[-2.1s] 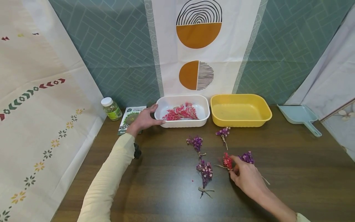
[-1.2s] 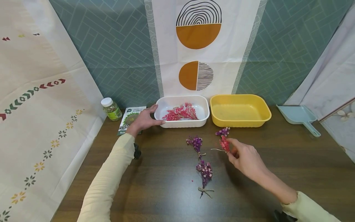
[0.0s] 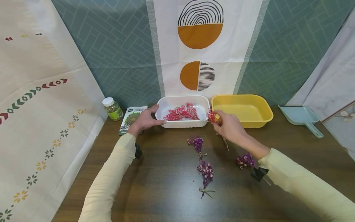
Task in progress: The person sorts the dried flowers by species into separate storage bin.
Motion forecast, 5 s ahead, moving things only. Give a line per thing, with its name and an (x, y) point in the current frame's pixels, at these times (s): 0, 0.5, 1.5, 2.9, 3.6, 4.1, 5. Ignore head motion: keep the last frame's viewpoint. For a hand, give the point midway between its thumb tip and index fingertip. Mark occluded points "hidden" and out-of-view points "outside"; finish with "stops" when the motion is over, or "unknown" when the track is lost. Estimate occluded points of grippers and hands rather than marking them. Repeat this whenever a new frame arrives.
red dried flower bunch: (211, 117) (206, 109) (198, 103) (200, 113) (200, 113) (200, 113) hidden
right hand: (212, 119) (207, 111) (199, 103) (240, 105) (264, 113) (263, 112) (262, 111)

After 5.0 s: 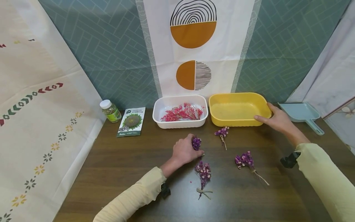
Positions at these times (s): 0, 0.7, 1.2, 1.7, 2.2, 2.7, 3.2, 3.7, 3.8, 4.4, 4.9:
purple dried flower bunch: (196, 144) (198, 143) (203, 134) (213, 121) (222, 108) (227, 102) (229, 101) (231, 104) (231, 106) (228, 109) (228, 109)
left hand: (197, 145) (195, 145) (200, 136) (211, 123) (219, 110) (223, 102) (225, 102) (226, 104) (226, 105) (226, 111) (222, 133)

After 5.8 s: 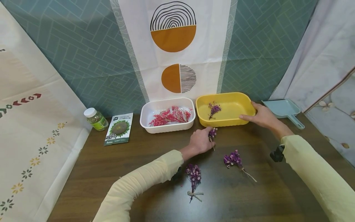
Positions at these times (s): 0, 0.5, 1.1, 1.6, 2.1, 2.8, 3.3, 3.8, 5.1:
small purple dried flower bunch: (212, 133) (213, 133) (215, 135) (217, 133) (221, 122) (225, 107) (222, 104) (225, 114) (225, 114)
left hand: (212, 135) (212, 136) (211, 137) (212, 136) (217, 124) (220, 108) (218, 105) (220, 107) (191, 142)

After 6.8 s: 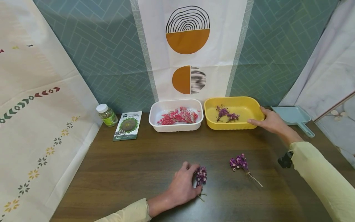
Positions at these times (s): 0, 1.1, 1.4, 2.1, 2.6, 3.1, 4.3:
purple dried flower bunch with twine bow: (201, 178) (205, 168) (206, 161) (212, 142) (223, 117) (228, 107) (225, 113)
left hand: (200, 178) (202, 167) (203, 162) (209, 143) (220, 119) (225, 106) (226, 113)

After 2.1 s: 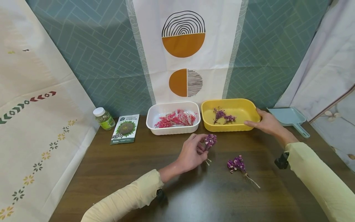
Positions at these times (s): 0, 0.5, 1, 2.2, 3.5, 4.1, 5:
purple dried flower bunch with twine bow: (209, 144) (219, 119) (225, 109) (222, 115) stops
left hand: (207, 145) (217, 121) (222, 108) (223, 115) (242, 164) (247, 165) (240, 166)

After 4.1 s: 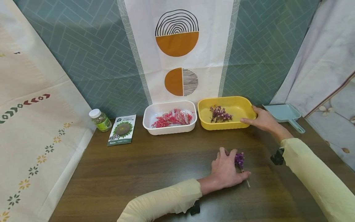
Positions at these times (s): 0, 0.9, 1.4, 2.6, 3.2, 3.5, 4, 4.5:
long-stemmed purple dried flower bunch: (240, 162) (238, 161) (236, 156) (235, 121) (235, 111) (235, 107) (237, 107) (243, 119)
left hand: (243, 162) (236, 163) (235, 159) (229, 117) (228, 109) stops

